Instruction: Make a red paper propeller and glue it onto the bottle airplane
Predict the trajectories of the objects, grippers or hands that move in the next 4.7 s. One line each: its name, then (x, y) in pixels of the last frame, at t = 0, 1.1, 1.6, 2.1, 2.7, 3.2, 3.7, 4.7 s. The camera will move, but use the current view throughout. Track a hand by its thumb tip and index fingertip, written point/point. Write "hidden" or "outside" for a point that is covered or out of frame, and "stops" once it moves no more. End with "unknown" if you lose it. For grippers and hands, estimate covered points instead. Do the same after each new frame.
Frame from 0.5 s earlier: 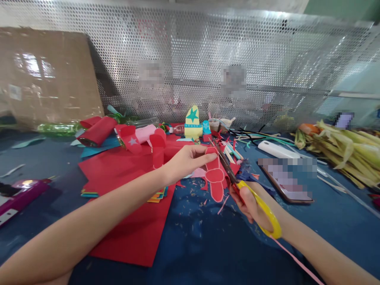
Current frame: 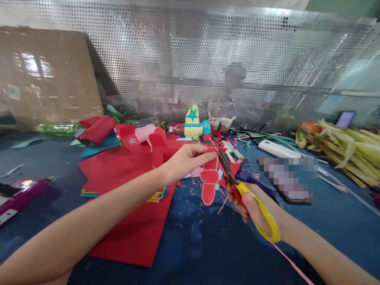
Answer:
red paper propeller: (210, 176) (214, 184) (214, 185) (214, 183) (206, 178) (211, 180) (211, 180) (202, 177)
left hand: (218, 155)/(213, 167) (224, 162)/(213, 175) (224, 162)/(214, 175) (224, 162)/(213, 174) (221, 156)/(215, 167) (220, 158)/(214, 168) (221, 158)/(216, 167) (218, 158)/(212, 167)
right hand: (239, 193)/(234, 203) (240, 197)/(230, 202) (237, 196)/(233, 202) (237, 194)/(231, 200) (237, 192)/(233, 203) (240, 193)/(226, 201) (240, 191)/(229, 202) (233, 187)/(241, 203)

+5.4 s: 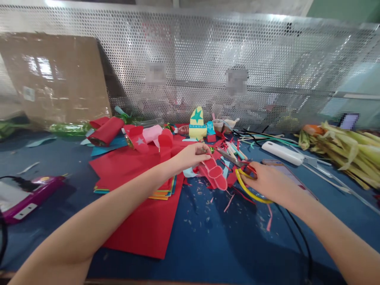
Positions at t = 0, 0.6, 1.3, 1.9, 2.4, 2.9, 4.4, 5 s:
red paper propeller: (214, 171) (220, 154) (224, 162) (236, 153) (240, 152) (236, 155) (222, 185) (215, 186)
scissors with yellow and red handles: (241, 169) (217, 172) (221, 177) stops
red bottle airplane with light blue wings: (180, 148) (180, 148) (180, 148) (180, 148) (180, 148) (188, 145) (193, 161) (195, 159)
left hand: (214, 154)/(214, 153) (211, 151)/(211, 148) (212, 159)/(212, 159) (168, 137)/(162, 137) (183, 160)/(185, 145) (185, 151)/(186, 143) (201, 166)/(204, 163) (212, 191)/(214, 187)
right hand: (241, 174)/(247, 176) (217, 179)/(221, 177) (234, 164)/(236, 168) (244, 159)/(244, 157) (250, 157)/(249, 156) (246, 159)/(245, 158) (233, 180)/(230, 182) (227, 182)/(224, 184)

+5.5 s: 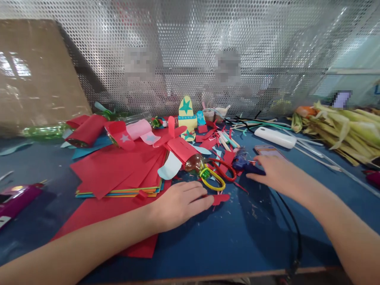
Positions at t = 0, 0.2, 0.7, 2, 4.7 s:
red paper propeller: (213, 200) (212, 206) (215, 209) (211, 197) (208, 201)
dark blue hot glue gun: (249, 165) (249, 166) (261, 161) (236, 166) (221, 181)
left hand: (206, 203)/(211, 203) (206, 207)/(209, 209) (206, 211)/(212, 211) (201, 200)/(207, 200) (205, 207)/(203, 212)
right hand: (249, 171)/(254, 164) (252, 172)/(248, 165) (243, 164)/(244, 163) (245, 188)/(253, 204) (236, 204)/(239, 212)

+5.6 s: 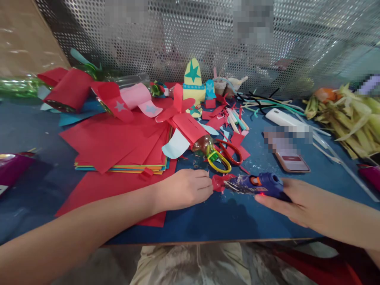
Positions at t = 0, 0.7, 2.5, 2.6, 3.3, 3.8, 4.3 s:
dark blue hot glue gun: (259, 184) (254, 181) (256, 185) (260, 185) (275, 155) (269, 173) (261, 186)
left hand: (212, 192)/(211, 195) (212, 192)/(211, 195) (214, 192)/(210, 196) (213, 192)/(210, 196) (209, 159)/(221, 147) (207, 154)/(215, 142) (208, 156)/(214, 143)
right hand: (253, 199)/(252, 201) (252, 197)/(251, 202) (251, 197)/(257, 204) (256, 197)/(267, 207) (273, 165)/(260, 176) (256, 179)/(248, 179) (250, 189)/(248, 175)

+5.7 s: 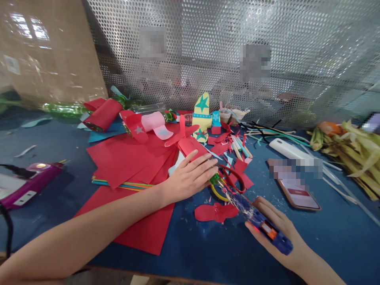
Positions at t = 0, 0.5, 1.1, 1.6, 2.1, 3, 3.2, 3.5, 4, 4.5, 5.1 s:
right hand: (251, 220)/(247, 206) (255, 220)/(251, 199) (255, 219)/(252, 202) (251, 217)/(246, 214) (252, 217)/(248, 206) (249, 216)/(245, 219) (249, 217)/(243, 210) (249, 217)/(246, 224) (248, 216)/(247, 224) (251, 219)/(247, 216) (252, 222)/(246, 208)

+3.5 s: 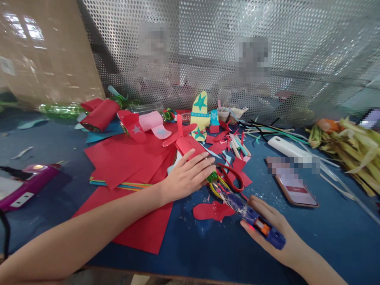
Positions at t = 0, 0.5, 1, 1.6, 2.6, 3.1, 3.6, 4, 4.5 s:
red paper propeller: (215, 211) (215, 211) (215, 211) (215, 211) (215, 211) (215, 211) (211, 201) (214, 185) (215, 190)
dark blue hot glue gun: (254, 219) (253, 219) (255, 220) (257, 220) (251, 187) (243, 184) hidden hidden hidden
right hand: (246, 214)/(244, 221) (246, 214)/(244, 222) (248, 217)/(244, 214) (250, 220)/(244, 206) (251, 190)/(252, 186) (238, 208)/(228, 204) (230, 194)/(225, 195) (224, 180)/(227, 181) (229, 189)/(233, 189)

